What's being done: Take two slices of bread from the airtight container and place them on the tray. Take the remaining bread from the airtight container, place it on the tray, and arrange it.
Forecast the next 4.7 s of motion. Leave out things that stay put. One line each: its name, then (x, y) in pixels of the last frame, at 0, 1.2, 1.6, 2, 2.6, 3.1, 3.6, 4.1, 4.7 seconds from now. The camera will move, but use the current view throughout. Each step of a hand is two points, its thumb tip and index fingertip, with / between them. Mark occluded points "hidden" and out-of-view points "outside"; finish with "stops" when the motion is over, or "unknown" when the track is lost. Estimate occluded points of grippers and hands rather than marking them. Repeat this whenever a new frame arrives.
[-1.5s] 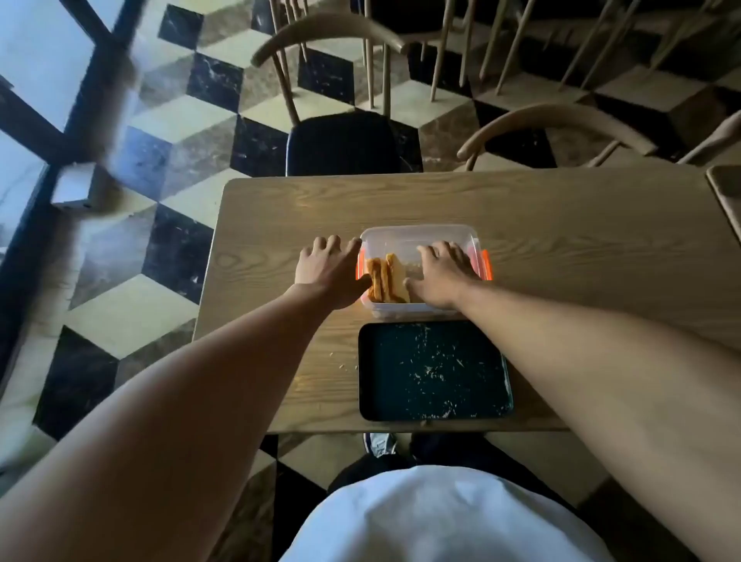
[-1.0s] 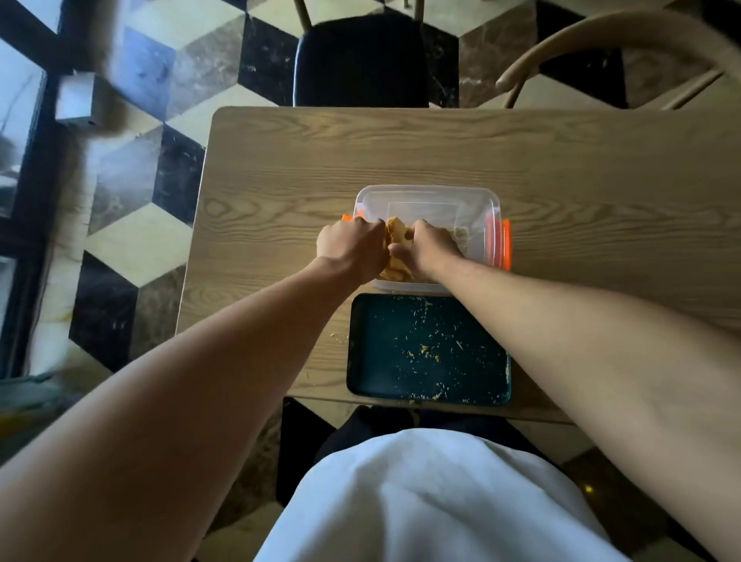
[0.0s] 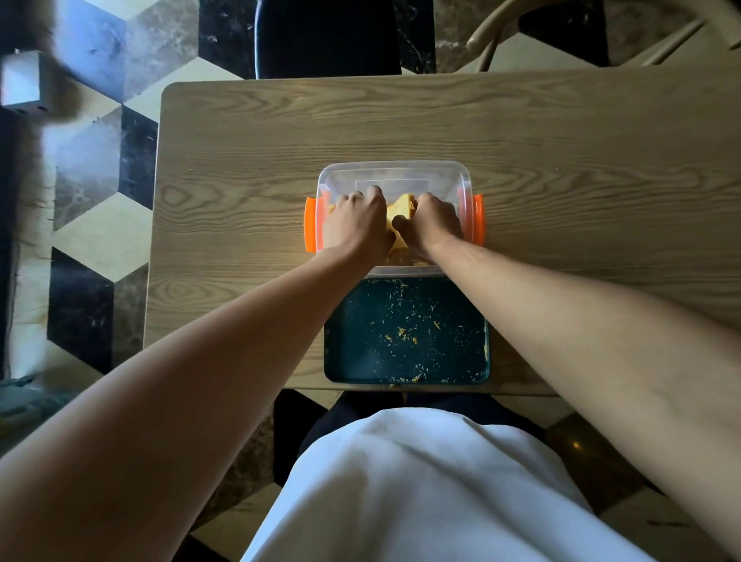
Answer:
slice of bread: (403, 220) (410, 196) (461, 270) (450, 321) (447, 310) stops
slice of bread: (383, 235) (371, 219) (341, 265) (373, 336) (376, 315) (375, 313) (359, 301) (352, 303) (354, 307)
left hand: (378, 230)/(370, 210) (357, 207)/(362, 184) (333, 283)/(324, 255) (368, 337)/(359, 315) (371, 328)/(351, 289) (396, 346)/(411, 321) (368, 334)/(386, 313) (364, 333)/(385, 308) (345, 244)/(356, 224)
right hand: (398, 216)/(413, 214) (416, 190)/(428, 185) (476, 271)/(481, 267) (460, 314)/(478, 300) (453, 313)/(487, 288) (438, 348)/(423, 308) (442, 337)/(430, 304) (442, 330)/(432, 303) (349, 228)/(363, 223)

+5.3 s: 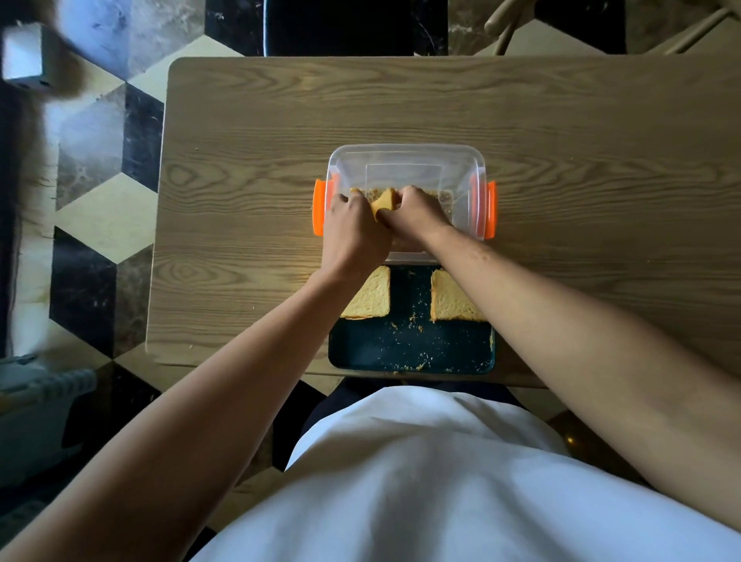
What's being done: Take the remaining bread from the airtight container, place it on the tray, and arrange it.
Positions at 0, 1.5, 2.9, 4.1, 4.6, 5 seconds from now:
slice of bread: (384, 209) (450, 337) (457, 332) stops
left hand: (366, 222)/(365, 216) (365, 339)/(345, 308) (358, 306)/(339, 277) (347, 329)/(354, 349) (349, 347)/(351, 358) (360, 364)/(367, 327)
right hand: (373, 211)/(388, 211) (467, 335)/(482, 311) (374, 294)/(393, 279) (391, 335)/(407, 319) stops

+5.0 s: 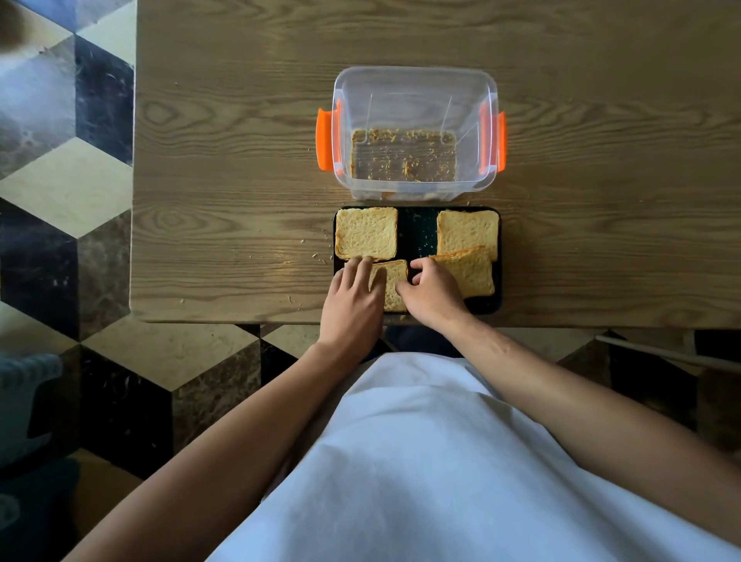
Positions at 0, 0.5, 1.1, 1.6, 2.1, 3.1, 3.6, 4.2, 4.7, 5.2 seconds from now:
slice of bread: (464, 273) (464, 273) (464, 273) (459, 277) (455, 277) (453, 285) (459, 285) stops
left hand: (369, 305)/(375, 269) (352, 306)/(370, 262) (360, 301)/(371, 264) (424, 254)/(431, 257) (438, 247)/(446, 252) (436, 282)/(432, 272) (444, 275)/(431, 258) (451, 287)/(444, 267) (452, 284)/(442, 267) (447, 280)/(439, 267)
right hand: (396, 279)/(410, 264) (384, 278)/(396, 265) (393, 278)/(398, 266) (486, 253)/(493, 248) (480, 254)/(492, 243) (477, 279)/(485, 269) (477, 285)/(492, 257) (477, 298)/(489, 262) (477, 295)/(482, 264) (472, 296)/(474, 258)

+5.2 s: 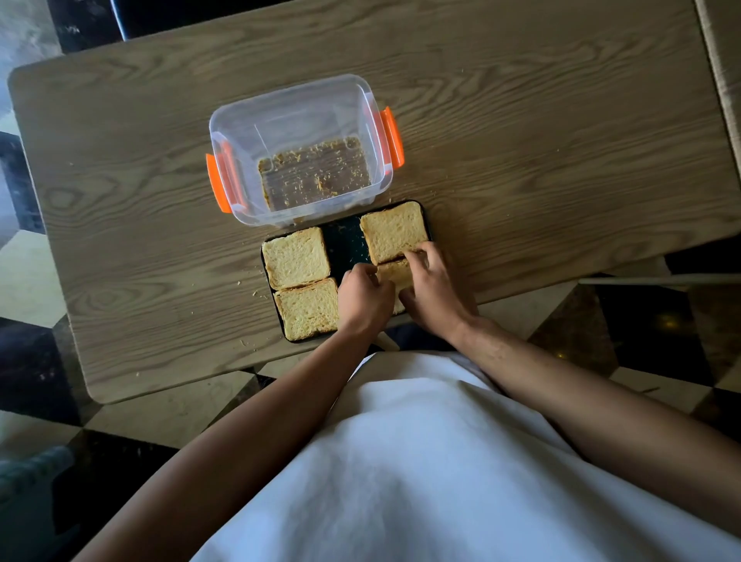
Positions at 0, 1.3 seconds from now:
left hand: (384, 284)/(377, 272) (342, 300)/(330, 257)
right hand: (416, 291)/(409, 253) (376, 283)/(372, 235)

